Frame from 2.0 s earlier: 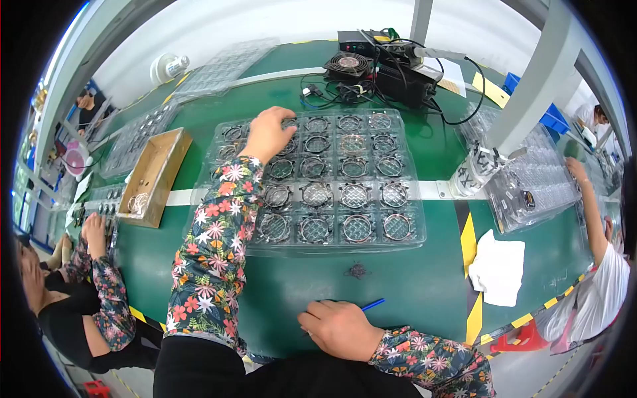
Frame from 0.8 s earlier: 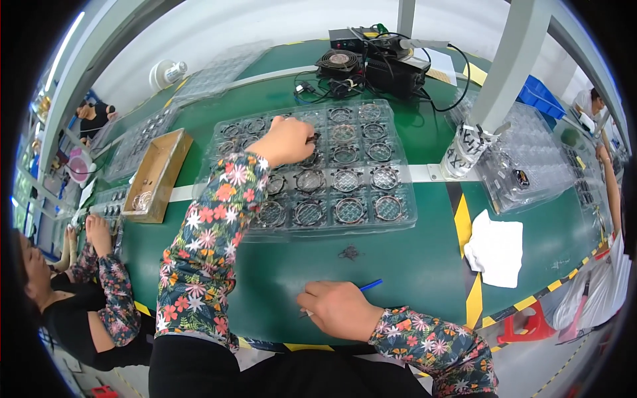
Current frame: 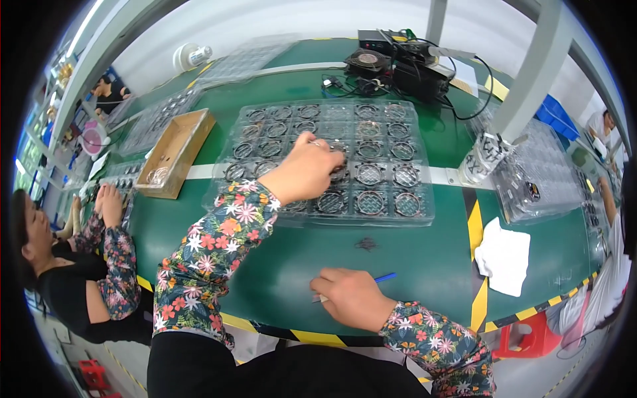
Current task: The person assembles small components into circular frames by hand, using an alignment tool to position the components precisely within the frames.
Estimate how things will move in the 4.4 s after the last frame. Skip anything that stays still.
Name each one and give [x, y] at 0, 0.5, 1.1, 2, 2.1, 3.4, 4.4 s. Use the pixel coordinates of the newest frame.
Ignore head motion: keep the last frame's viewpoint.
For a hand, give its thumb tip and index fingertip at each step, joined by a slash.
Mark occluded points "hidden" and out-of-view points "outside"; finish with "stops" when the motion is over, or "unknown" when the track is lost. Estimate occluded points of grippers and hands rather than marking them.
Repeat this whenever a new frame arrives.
stack of metal watch case frames: [336, 167] [350, 172] [344, 195] [330, 238] [329, 237] [321, 239] [321, 239]
small beige-handled alignment tool: [320, 298] [335, 295] [339, 296] [330, 295] [331, 293] [360, 275] [358, 275]
left hand: [328, 176]/[340, 167] [342, 187]/[351, 169] [337, 215]/[350, 199] [331, 266]/[338, 253] [330, 262]/[335, 250] [327, 313]/[326, 267] [322, 308]/[330, 262]
right hand: [328, 300]/[325, 294] [340, 295]/[333, 287] [341, 295]/[333, 290] [339, 297]/[324, 282] [339, 295]/[324, 279] [358, 282]/[357, 272] [356, 279]/[355, 271]

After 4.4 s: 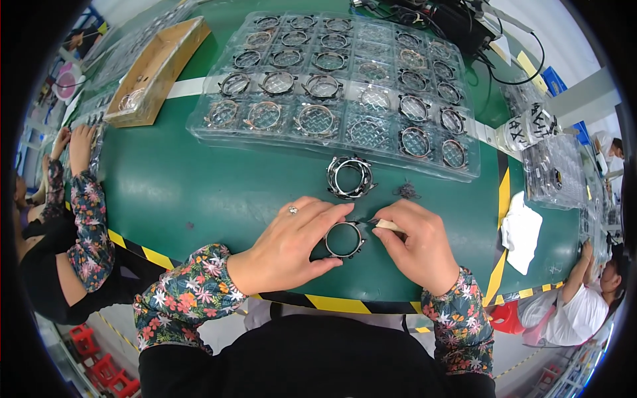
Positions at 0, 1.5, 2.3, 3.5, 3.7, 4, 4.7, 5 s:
round metal watch case frame: [343, 239] [335, 227] [346, 147] [368, 133] stops
small beige-handled alignment tool: [386, 225] [390, 240] [383, 238] [413, 209] [396, 221] [375, 237] hidden hidden
left hand: [336, 262]/[356, 207] [318, 217]/[368, 208] [343, 172]/[359, 124] [348, 266]/[381, 225] [351, 268]/[382, 219] [357, 268]/[372, 222] stops
right hand: [382, 230]/[383, 220] [372, 253]/[377, 237] [369, 249]/[375, 236] [411, 213]/[405, 210] [398, 227]/[397, 218] [380, 246]/[380, 238] [375, 246]/[372, 241] [376, 248]/[373, 243]

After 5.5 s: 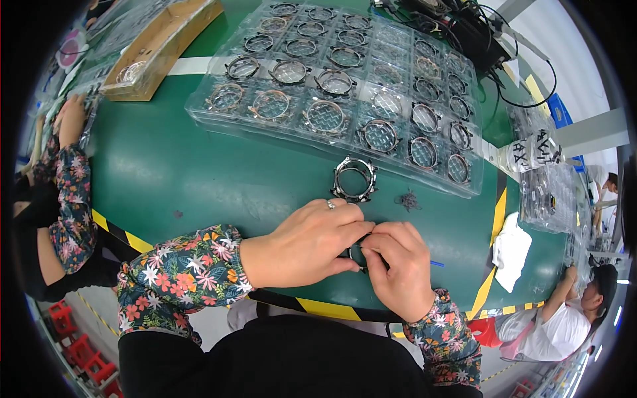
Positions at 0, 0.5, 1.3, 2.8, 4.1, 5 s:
round metal watch case frame: [356, 254] [356, 254] [356, 254] [366, 245] [354, 248] [362, 253]
left hand: [353, 270]/[373, 231] [353, 270]/[373, 231] [352, 270]/[374, 231] [354, 270]/[388, 221] [355, 270]/[390, 208] [359, 270]/[391, 216]
right hand: [373, 251]/[371, 245] [373, 251]/[372, 246] [372, 256]/[370, 251] [427, 223]/[418, 203] [378, 239]/[375, 233] [383, 247]/[378, 240]

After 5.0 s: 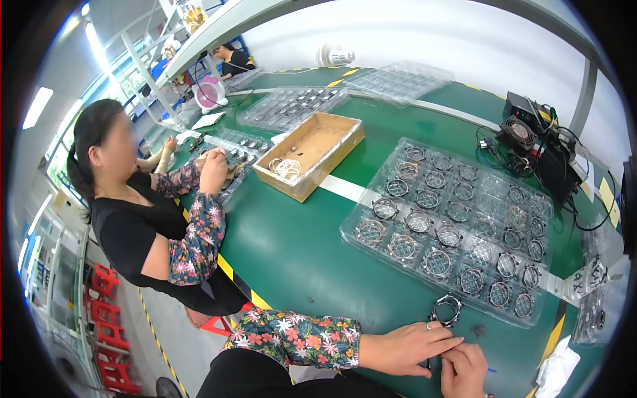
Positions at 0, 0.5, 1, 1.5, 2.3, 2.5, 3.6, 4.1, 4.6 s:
left hand: [426, 375]/[465, 337] [425, 375]/[458, 338] [428, 371]/[451, 341] [421, 372]/[439, 344] stops

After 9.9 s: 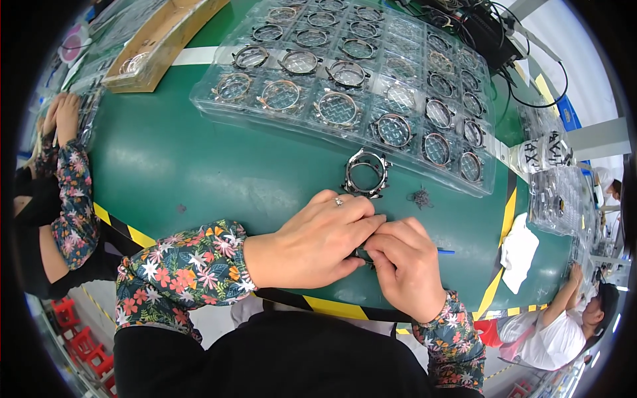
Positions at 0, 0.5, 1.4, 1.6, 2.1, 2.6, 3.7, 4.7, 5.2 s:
left hand: [360, 261]/[382, 227] [357, 261]/[388, 220] [361, 265]/[393, 211] [361, 264]/[394, 211] [359, 266]/[394, 210] [358, 263]/[393, 211] [358, 263]/[398, 207] [360, 260]/[403, 205] [359, 258]/[404, 201]
right hand: [379, 252]/[376, 247] [379, 250]/[376, 245] [380, 241]/[377, 234] [379, 242]/[376, 234] [377, 243]/[374, 235] [376, 246]/[373, 241] [378, 244]/[374, 239] stops

